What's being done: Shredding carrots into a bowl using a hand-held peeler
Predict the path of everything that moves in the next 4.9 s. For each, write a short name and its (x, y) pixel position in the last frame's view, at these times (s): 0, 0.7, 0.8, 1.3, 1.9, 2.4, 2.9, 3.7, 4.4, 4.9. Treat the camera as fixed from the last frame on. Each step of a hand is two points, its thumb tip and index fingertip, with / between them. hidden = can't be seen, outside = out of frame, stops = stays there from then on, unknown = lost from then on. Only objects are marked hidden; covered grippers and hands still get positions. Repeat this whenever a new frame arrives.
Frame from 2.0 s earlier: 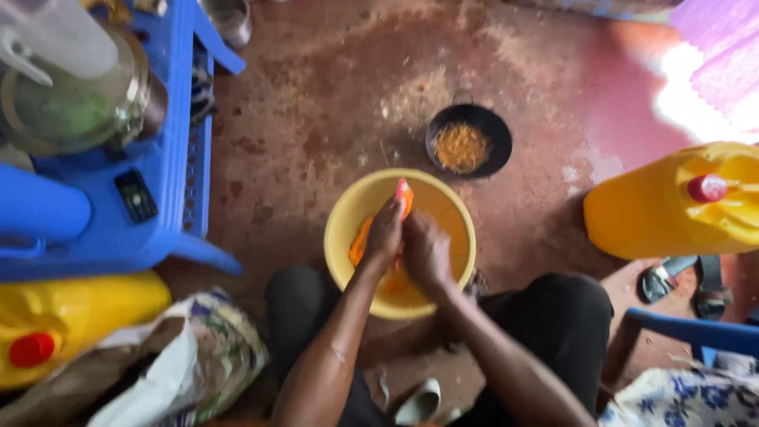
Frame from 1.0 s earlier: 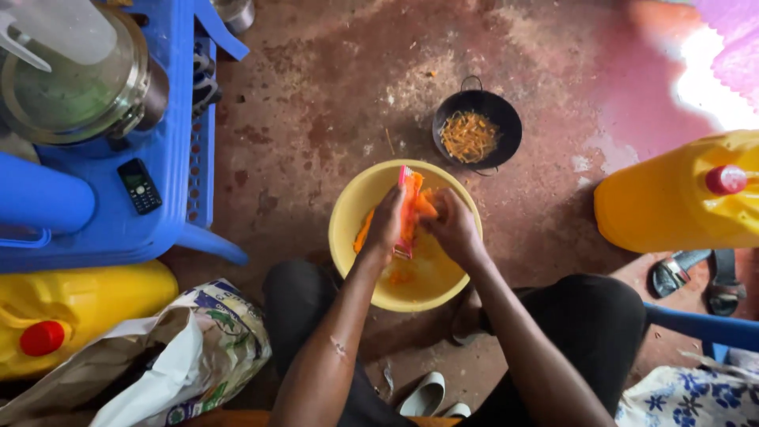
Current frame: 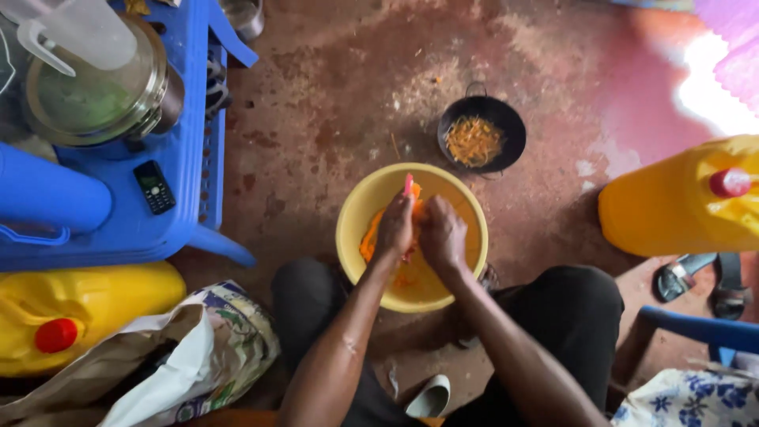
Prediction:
pink hand-held grater: (410, 213) (401, 210) (412, 219) (401, 199) (409, 209) (416, 224) (412, 261) (414, 264) (415, 256) (418, 264)
peeled carrot piece: (420, 212) (420, 211) (420, 210) (422, 211) (425, 212) (427, 224) (423, 265) (422, 264) (424, 265) (430, 260)
left hand: (408, 191)/(410, 183) (399, 191)/(403, 182) (407, 197)/(411, 189) (402, 187)/(402, 182) (408, 179)/(410, 177) (414, 194)/(419, 193) (417, 238)/(421, 236) (417, 237)/(422, 244) (418, 234)/(423, 233) (417, 241)/(422, 236)
right hand: (422, 219)/(426, 218) (409, 229)/(411, 232) (418, 218)/(421, 219) (407, 236)/(408, 236) (422, 220)/(424, 203) (426, 228)/(429, 215) (420, 276)/(426, 259) (418, 272)/(425, 259) (418, 271)/(426, 254) (427, 264)/(431, 253)

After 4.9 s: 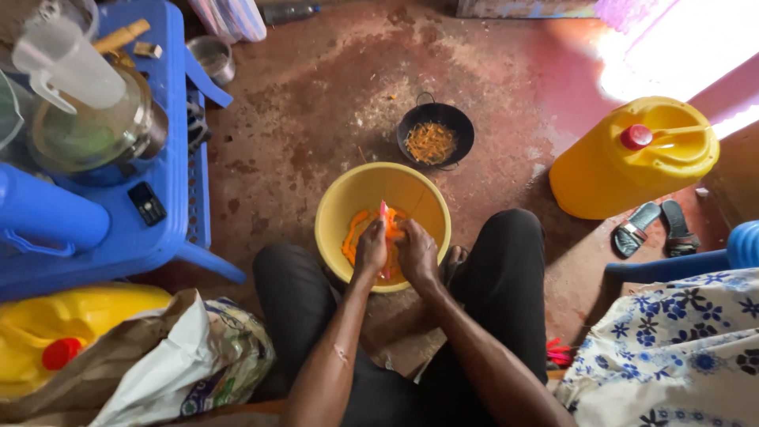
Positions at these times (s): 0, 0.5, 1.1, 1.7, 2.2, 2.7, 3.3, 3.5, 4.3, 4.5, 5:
pink hand-held grater: (385, 238) (383, 237) (391, 235) (385, 223) (383, 218) (390, 225) (383, 222) (377, 220) (389, 218) stops
peeled carrot piece: (396, 235) (391, 237) (399, 233) (394, 230) (392, 225) (398, 213) (392, 215) (389, 220) (397, 215) (396, 232) (398, 228)
left hand: (381, 216)/(386, 215) (379, 216)/(383, 214) (388, 214)/(389, 208) (386, 206)/(389, 200) (380, 199)/(384, 196) (388, 204)/(392, 201) (379, 201)/(382, 199) (372, 200)/(375, 197) (386, 209)/(390, 203) (386, 201)/(390, 196) (389, 200)/(392, 197)
right hand: (394, 239)/(397, 228) (390, 245)/(392, 236) (397, 235)/(396, 226) (397, 232)/(396, 221) (390, 232)/(394, 218) (397, 219)/(400, 209) (394, 220)/(396, 211) (388, 227)/(390, 213) (396, 229)/(399, 218) (400, 234)/(401, 227) (404, 228)/(404, 222)

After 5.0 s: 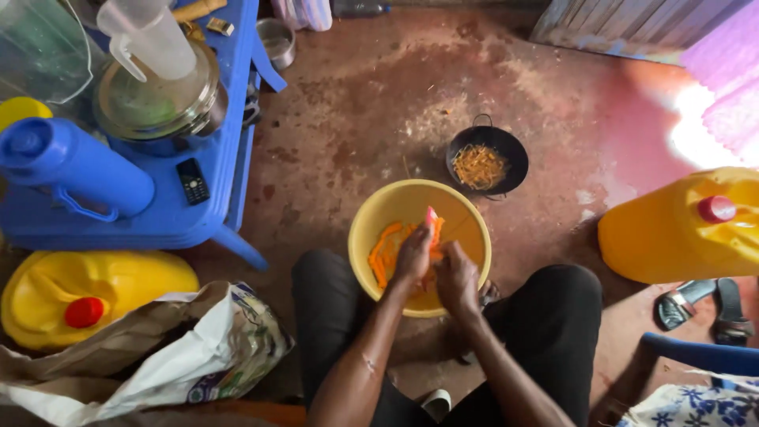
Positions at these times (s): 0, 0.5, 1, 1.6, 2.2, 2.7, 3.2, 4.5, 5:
left hand: (435, 224)/(436, 220) (435, 226)/(436, 221) (441, 230)/(442, 224) (437, 223)/(441, 220) (438, 225)/(439, 222) (439, 228)/(442, 225) (440, 224)/(441, 222) (416, 212)/(419, 208) (419, 211)/(421, 209)
right hand: (443, 255)/(444, 249) (441, 251)/(445, 245) (444, 254)/(447, 250) (445, 249)/(447, 252) (437, 254)/(441, 254) (441, 259)/(442, 260) (443, 255)/(445, 255) (439, 245)/(442, 239) (424, 253)/(430, 247)

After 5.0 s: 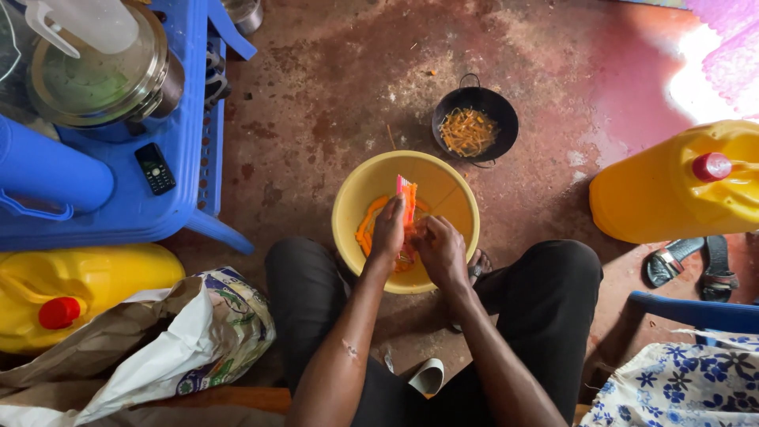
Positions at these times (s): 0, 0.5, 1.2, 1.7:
pink hand-held grater: (408, 216) (409, 219) (416, 222) (424, 223)
peeled carrot piece: (417, 234) (443, 218) (423, 226) hidden
left hand: (402, 193)/(406, 190) (404, 195)/(409, 192) (413, 200)/(415, 196) (421, 205)/(427, 203)
right hand: (410, 237)/(416, 230) (439, 222)/(444, 211) (421, 233)/(426, 230) (425, 225)/(432, 232)

